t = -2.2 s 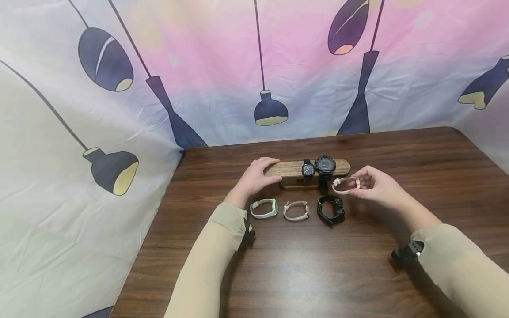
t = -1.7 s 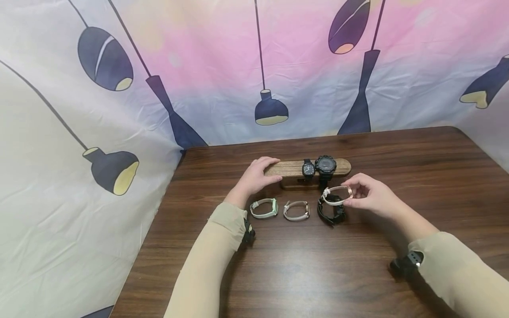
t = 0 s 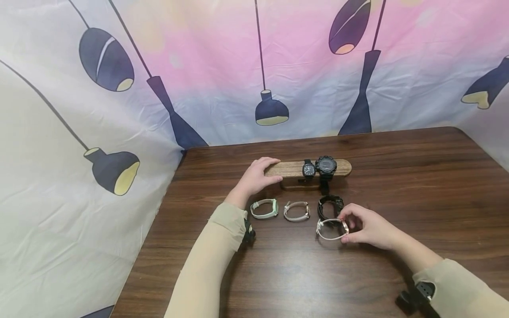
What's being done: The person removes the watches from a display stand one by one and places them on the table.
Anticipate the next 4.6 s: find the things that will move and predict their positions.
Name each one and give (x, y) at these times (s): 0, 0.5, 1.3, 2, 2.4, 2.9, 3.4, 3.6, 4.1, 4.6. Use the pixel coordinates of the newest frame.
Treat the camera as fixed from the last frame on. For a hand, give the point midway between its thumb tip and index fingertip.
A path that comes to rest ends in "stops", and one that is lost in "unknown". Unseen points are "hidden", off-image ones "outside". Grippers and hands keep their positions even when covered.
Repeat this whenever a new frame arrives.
white-strap watch with rose-gold case: (332, 230) (333, 237) (333, 240) (335, 243) stops
right hand: (336, 231) (336, 239) (336, 243) (336, 241) (338, 236) (342, 218) (345, 204) (345, 201) (344, 191) (342, 180)

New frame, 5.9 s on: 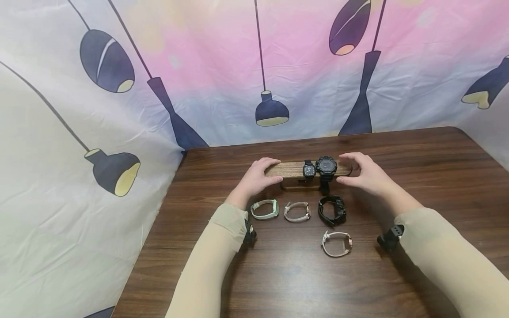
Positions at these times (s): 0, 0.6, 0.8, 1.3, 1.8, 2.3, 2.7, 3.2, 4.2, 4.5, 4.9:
large round black sports watch: (326, 169) (326, 169) (326, 169) (326, 169) (326, 169) (326, 169) (329, 169) (332, 169) (341, 169) stops
right hand: (334, 168) (330, 165) (330, 165) (325, 165) (322, 165) (321, 167) (323, 167) (327, 167) (336, 166) stops

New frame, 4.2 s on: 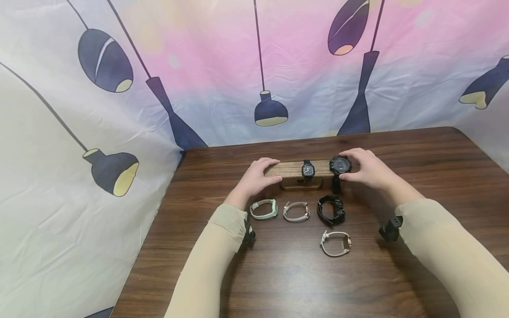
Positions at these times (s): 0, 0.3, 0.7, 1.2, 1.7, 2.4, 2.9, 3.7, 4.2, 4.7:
large round black sports watch: (340, 169) (341, 169) (340, 168) (335, 169) (340, 169) (342, 169) (345, 169) (348, 170) (349, 170) (353, 170)
right hand: (335, 166) (335, 166) (334, 166) (327, 167) (333, 168) (335, 167) (339, 168) (342, 168) (340, 169) (346, 169)

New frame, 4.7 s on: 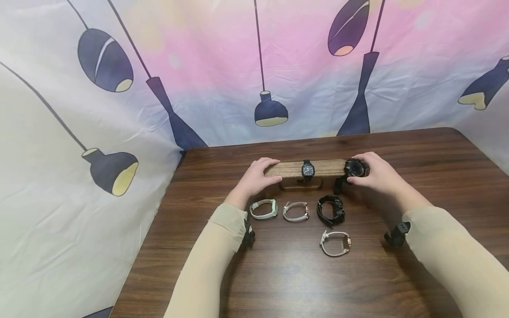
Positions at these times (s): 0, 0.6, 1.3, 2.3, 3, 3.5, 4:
large round black sports watch: (353, 170) (360, 175) (361, 179) (360, 177) (348, 176) (339, 178) (332, 181)
right hand: (346, 169) (356, 174) (359, 177) (358, 173) (347, 173) (341, 176) (334, 179)

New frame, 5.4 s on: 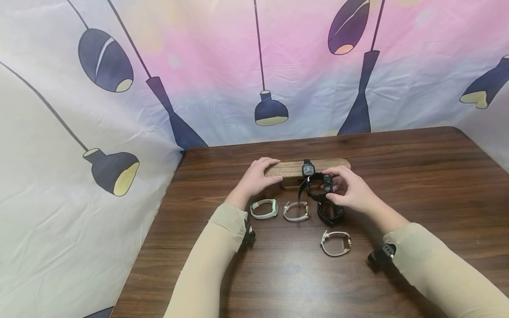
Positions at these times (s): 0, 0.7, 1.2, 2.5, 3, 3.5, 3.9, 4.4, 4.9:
large round black sports watch: (318, 187) (311, 193) (307, 199) (300, 216) (299, 223) (299, 230) (300, 236) stops
right hand: (319, 185) (313, 191) (308, 196) (302, 214) (300, 221) (300, 226) (300, 231) (299, 235) (299, 236)

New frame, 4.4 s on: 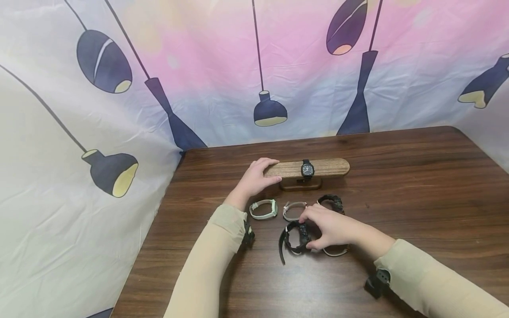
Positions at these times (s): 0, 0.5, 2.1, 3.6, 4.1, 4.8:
right hand: (298, 235) (298, 236) (301, 212) (307, 178) (307, 172) (303, 169)

